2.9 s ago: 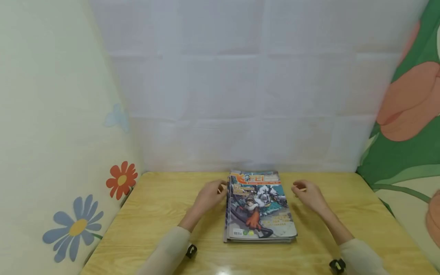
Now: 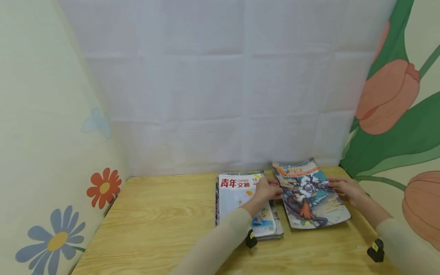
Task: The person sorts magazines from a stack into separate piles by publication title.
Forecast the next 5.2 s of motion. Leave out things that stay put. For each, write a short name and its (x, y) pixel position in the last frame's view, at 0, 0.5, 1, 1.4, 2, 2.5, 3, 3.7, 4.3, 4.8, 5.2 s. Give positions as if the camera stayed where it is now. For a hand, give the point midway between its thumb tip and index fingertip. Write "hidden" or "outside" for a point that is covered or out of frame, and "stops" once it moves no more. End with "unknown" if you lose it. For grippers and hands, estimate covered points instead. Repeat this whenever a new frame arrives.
white magazine with red title: (245, 204) (245, 204) (245, 204) (245, 204) (245, 204) (247, 202) (247, 201) (248, 202) (247, 195) (239, 191) (211, 190)
left hand: (265, 186) (268, 187) (264, 180) (250, 178) (218, 187) (204, 197) (205, 201) (212, 194) (209, 190) (199, 186) (173, 187)
right hand: (312, 181) (313, 182) (317, 183) (302, 180) (270, 186) (254, 196) (251, 206) (252, 204) (252, 197) (248, 194) (221, 194)

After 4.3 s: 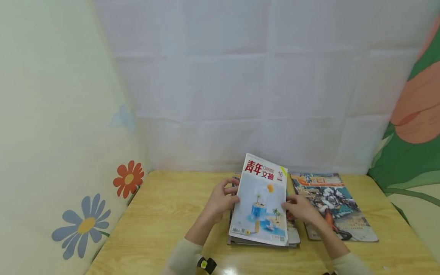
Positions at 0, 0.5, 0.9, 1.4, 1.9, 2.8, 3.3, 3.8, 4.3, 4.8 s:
white magazine with red title: (262, 199) (254, 194) (226, 191) (197, 196) (192, 200) (192, 203) stops
left hand: (224, 190) (215, 186) (189, 184) (162, 188) (159, 191) (203, 194) (218, 197) stops
right hand: (267, 201) (263, 197) (235, 194) (202, 199) (199, 201) (223, 193) (268, 191) (276, 204) stops

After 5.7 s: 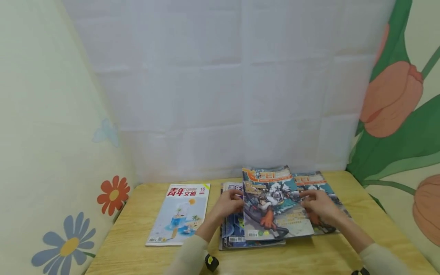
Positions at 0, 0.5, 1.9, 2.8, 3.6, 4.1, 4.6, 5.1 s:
comic magazine with orange title: (274, 201) (302, 198) (314, 202) stops
purple illustrated magazine: (237, 215) (237, 215) (237, 215) (237, 215) (251, 213) (255, 213) (258, 208) (257, 205)
left hand: (229, 197) (258, 193) (268, 198) (214, 197) (213, 209) (216, 207) (221, 199) (218, 193)
right hand: (284, 197) (313, 197) (324, 190) (273, 198) (262, 214) (262, 215) (265, 211) (266, 204)

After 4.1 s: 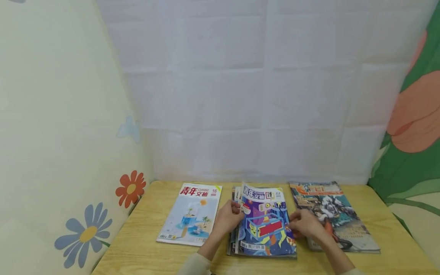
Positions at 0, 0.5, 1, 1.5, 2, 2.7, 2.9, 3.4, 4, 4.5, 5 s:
purple illustrated magazine: (266, 219) (269, 215) (268, 211) (250, 207) (223, 202) (193, 210) (191, 211) (190, 212) stops
left hand: (227, 209) (232, 202) (229, 196) (210, 197) (187, 194) (163, 202) (160, 202) (159, 203) (177, 193) (192, 203) (212, 208)
right hand: (273, 222) (276, 218) (278, 212) (262, 206) (234, 203) (203, 209) (201, 210) (202, 213) (212, 205) (243, 206) (269, 208)

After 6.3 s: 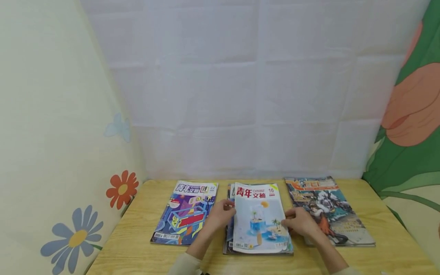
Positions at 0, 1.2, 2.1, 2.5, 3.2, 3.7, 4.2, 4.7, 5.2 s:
white magazine with red title: (259, 216) (261, 215) (225, 206) (202, 201) (187, 209) (187, 211) (185, 215) stops
left hand: (220, 205) (222, 204) (189, 195) (167, 193) (155, 200) (153, 203) (171, 190) (210, 203) (214, 210)
right hand: (268, 218) (269, 213) (233, 203) (211, 204) (195, 213) (196, 214) (207, 205) (242, 211) (262, 218)

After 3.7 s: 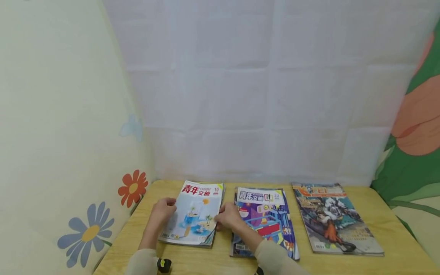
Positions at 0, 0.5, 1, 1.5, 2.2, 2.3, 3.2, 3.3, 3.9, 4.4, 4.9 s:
purple illustrated magazine: (263, 221) (263, 221) (263, 221) (264, 221) (266, 221) (266, 220) (257, 208) (250, 207) (217, 202) (199, 207) (197, 210)
left hand: (162, 202) (179, 191) (217, 204) (221, 211) (227, 212) (227, 212) (218, 203) (212, 202) (180, 196) (164, 198) (161, 201)
right hand: (203, 215) (215, 207) (249, 214) (268, 221) (271, 221) (271, 221) (264, 207) (258, 207) (226, 202) (208, 207) (203, 209)

